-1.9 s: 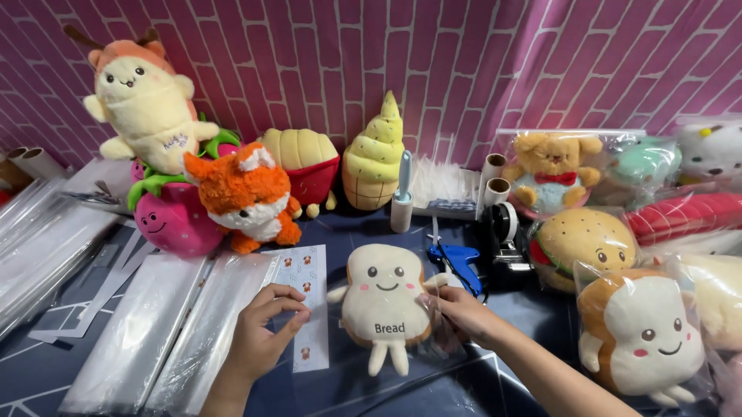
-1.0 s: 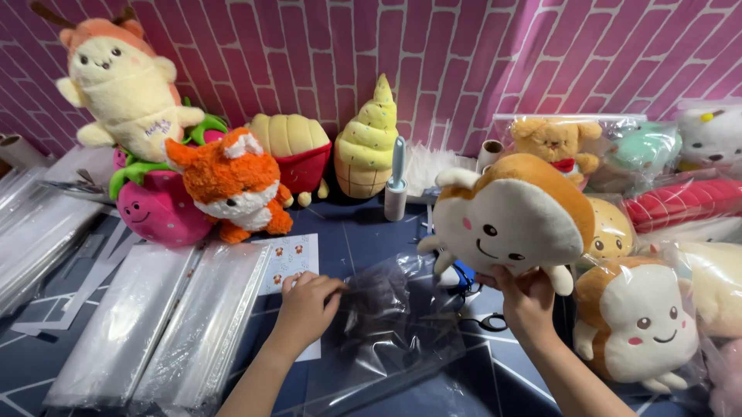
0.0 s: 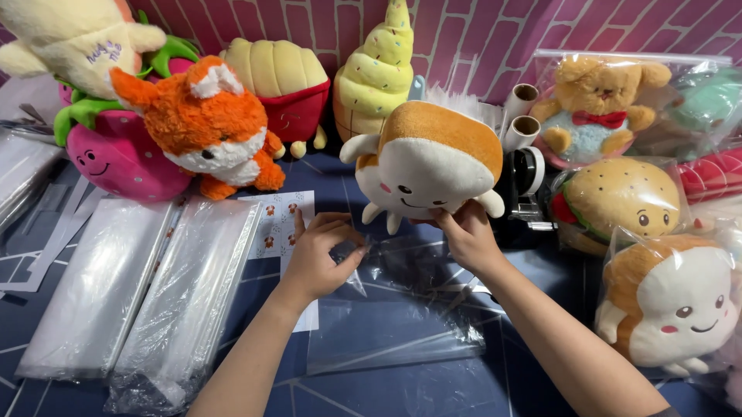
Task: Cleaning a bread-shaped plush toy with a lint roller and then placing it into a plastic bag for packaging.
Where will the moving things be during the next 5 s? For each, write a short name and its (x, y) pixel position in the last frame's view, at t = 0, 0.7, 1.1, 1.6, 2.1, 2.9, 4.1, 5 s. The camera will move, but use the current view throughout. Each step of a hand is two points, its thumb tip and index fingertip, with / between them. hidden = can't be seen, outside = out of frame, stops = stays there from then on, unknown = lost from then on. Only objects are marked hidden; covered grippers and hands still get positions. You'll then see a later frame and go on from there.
bread-shaped plush toy: (431, 163) (415, 168) (392, 199) (388, 243) (389, 258) (396, 275) (370, 316) (408, 256)
clear plastic bag: (394, 307) (386, 324) (375, 322) (384, 307) (390, 319) (376, 340) (365, 332) (414, 264)
left hand: (364, 249)/(364, 249) (349, 263)/(334, 266) (322, 254)/(330, 256) (314, 250)/(320, 254) (323, 256)/(324, 266) (328, 247)/(329, 256) (313, 261)/(291, 237) (318, 215)/(336, 210)
right hand: (429, 197)/(418, 192) (430, 212)/(435, 186) (418, 226)/(420, 205) (420, 257)/(414, 238) (410, 256)/(416, 255) (413, 273)/(415, 261) (452, 244)/(451, 227) (532, 185)/(523, 199)

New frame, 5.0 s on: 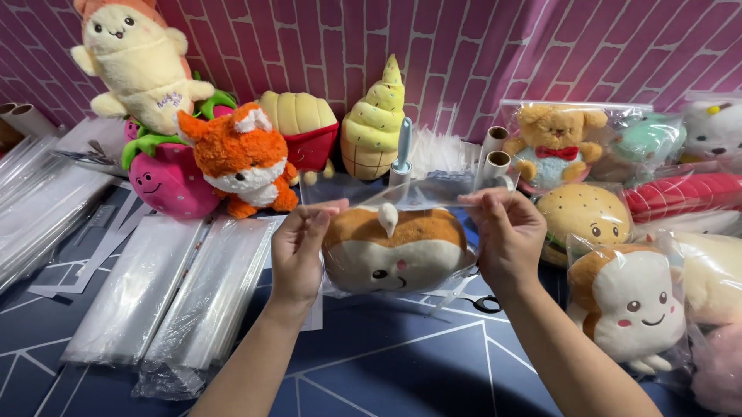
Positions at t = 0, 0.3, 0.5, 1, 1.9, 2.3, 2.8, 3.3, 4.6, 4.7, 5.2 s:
bread-shaped plush toy: (394, 248) (402, 214) (394, 211) (381, 238) (389, 269) (386, 266) (380, 253) (373, 260) (389, 299) stops
clear plastic bag: (394, 241) (402, 202) (395, 185) (389, 206) (391, 245) (389, 238) (389, 231) (385, 242) (392, 271) stops
left hand: (325, 212)/(338, 210) (293, 165)/(311, 160) (273, 140)/(294, 137) (272, 164)/(291, 165) (296, 184)/(304, 174) (299, 190)/(306, 186) (293, 201)/(300, 197) (285, 198)/(292, 196) (333, 259)/(332, 245) (329, 259)/(326, 243) (301, 266)/(301, 248)
right hand: (489, 194)/(484, 205) (524, 131)/(519, 139) (529, 114)/(526, 124) (521, 142)/(522, 151) (467, 149)/(469, 156) (473, 163)/(468, 158) (493, 187)/(484, 167) (498, 216)/(485, 215) (486, 242)/(487, 225) (470, 252)/(484, 232) (485, 255)/(498, 236)

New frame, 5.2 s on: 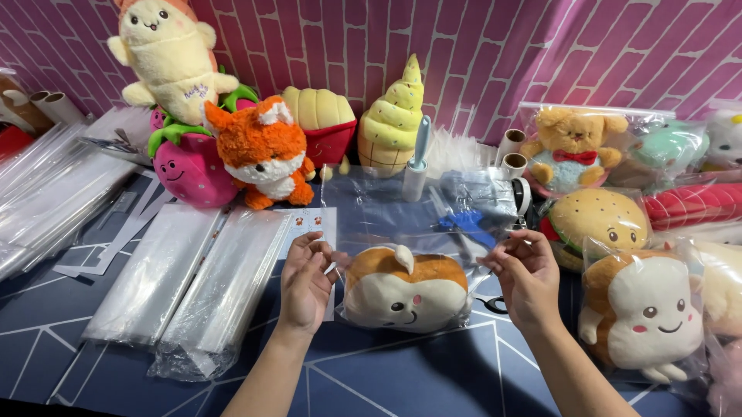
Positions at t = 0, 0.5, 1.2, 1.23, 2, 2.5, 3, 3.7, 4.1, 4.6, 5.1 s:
bread-shaped plush toy: (406, 291) (402, 254) (391, 254) (391, 256) (391, 273) (392, 221) (390, 223) (389, 224) (389, 224) (390, 216) (385, 201)
clear plastic bag: (410, 261) (406, 239) (394, 265) (394, 266) (399, 306) (397, 255) (394, 256) (395, 252) (395, 253) (396, 224) (391, 176)
left hand: (318, 254)/(319, 236) (326, 226)/(321, 211) (343, 293)/(340, 265) (344, 294)/(343, 272) (342, 353)/(337, 345) (336, 315)/(336, 308) (316, 322)/(322, 317) (324, 310)/(319, 305) (328, 323)/(341, 319) (329, 246)/(334, 244) (320, 132)/(325, 126)
right hand: (500, 252)/(513, 233) (500, 213)/(492, 213) (476, 262)/(471, 256) (474, 268)/(470, 258) (462, 343)/(448, 334) (467, 317)/(462, 307) (473, 327)/(464, 321) (485, 300)/(487, 299) (471, 317)/(460, 300) (478, 247)/(474, 240) (483, 133)/(480, 116)

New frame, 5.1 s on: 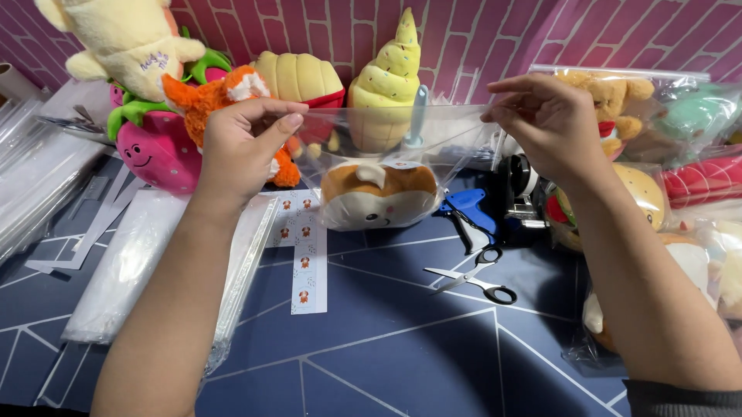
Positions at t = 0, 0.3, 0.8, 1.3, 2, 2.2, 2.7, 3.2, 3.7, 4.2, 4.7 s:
bread-shaped plush toy: (379, 195) (375, 194) (372, 197) (372, 209) (375, 194) (377, 201) (382, 222) (382, 225) (383, 215) (380, 220) (378, 224)
clear plastic bag: (385, 166) (380, 164) (377, 169) (378, 190) (379, 175) (380, 177) (385, 202) (385, 212) (387, 200) (383, 203) (381, 211)
left hand: (300, 117)/(306, 109) (293, 113)/(290, 100) (281, 126)/(296, 117) (295, 181)/(304, 158) (289, 134)/(299, 131) (288, 139)/(303, 125) (291, 163)/(313, 163) (304, 203)/(312, 182) (302, 167)/(312, 163) (299, 172)/(304, 156) (288, 176)/(310, 178)
right hand: (492, 112)/(489, 92) (490, 105)/(487, 100) (495, 123)/(464, 116) (470, 160)/(457, 138) (471, 130)/(456, 105) (475, 127)/(462, 112) (487, 146)/(463, 152) (468, 177)/(459, 173) (472, 158)/(467, 155) (486, 155)/(476, 131) (477, 164)/(453, 163)

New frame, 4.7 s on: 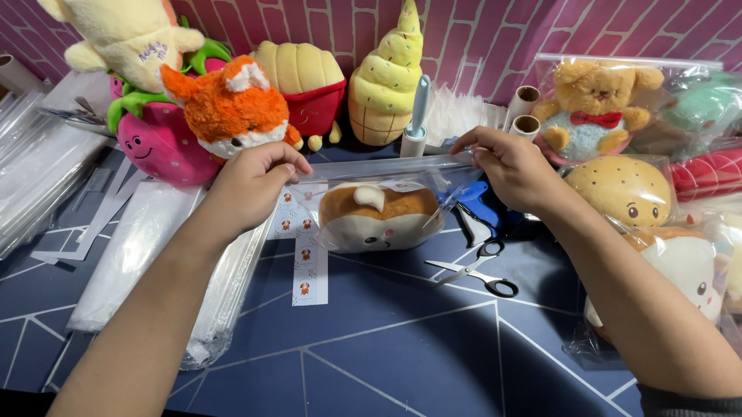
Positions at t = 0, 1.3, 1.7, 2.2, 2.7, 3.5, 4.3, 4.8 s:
bread-shaped plush toy: (379, 217) (382, 235) (386, 245) (385, 247) (382, 240) stops
clear plastic bag: (383, 204) (385, 241) (390, 251) (388, 253) (388, 247) stops
left hand: (288, 168)/(310, 170) (330, 290)/(334, 291) (329, 302)/(331, 292) (328, 303)/(341, 304) (326, 299)/(338, 299) stops
right hand: (480, 155)/(455, 154) (461, 279)/(454, 273) (465, 276)/(462, 272) (465, 285)/(458, 271) (510, 246)/(507, 237) (539, 207)/(538, 210) (537, 229)/(531, 230) (536, 238)/(533, 236)

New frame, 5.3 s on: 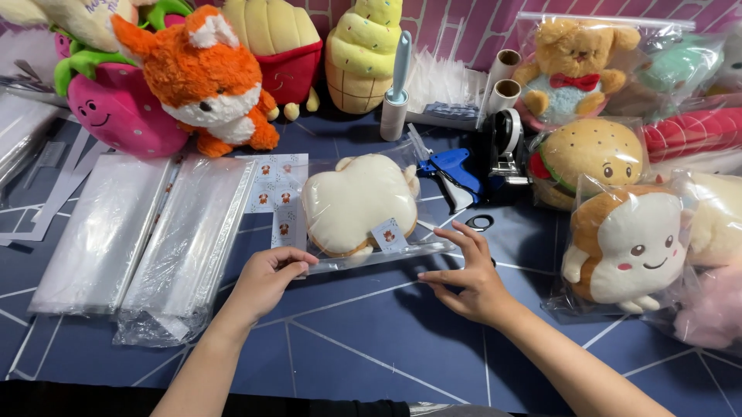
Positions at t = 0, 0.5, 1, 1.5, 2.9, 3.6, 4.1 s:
bread-shaped plush toy: (359, 205) (359, 205) (359, 205) (359, 204) (359, 197) (349, 183) (345, 176)
clear plastic bag: (365, 212) (364, 211) (363, 211) (363, 210) (361, 201) (350, 189) (347, 183)
piece of clear tape: (422, 277) (419, 258) (421, 246) (420, 245) (412, 239) hidden hidden
left hand: (304, 264)/(316, 261) (303, 264)/(315, 260) (302, 264)/(313, 259) (303, 265)/(314, 260) (313, 250)/(314, 253) (314, 238)/(313, 243) (307, 229)/(305, 234)
right hand: (431, 277)/(420, 276) (431, 258)/(419, 257) (423, 250)/(422, 240) (421, 243)/(426, 246) (415, 233)/(419, 237) (407, 198)/(416, 206) (401, 193)/(423, 216)

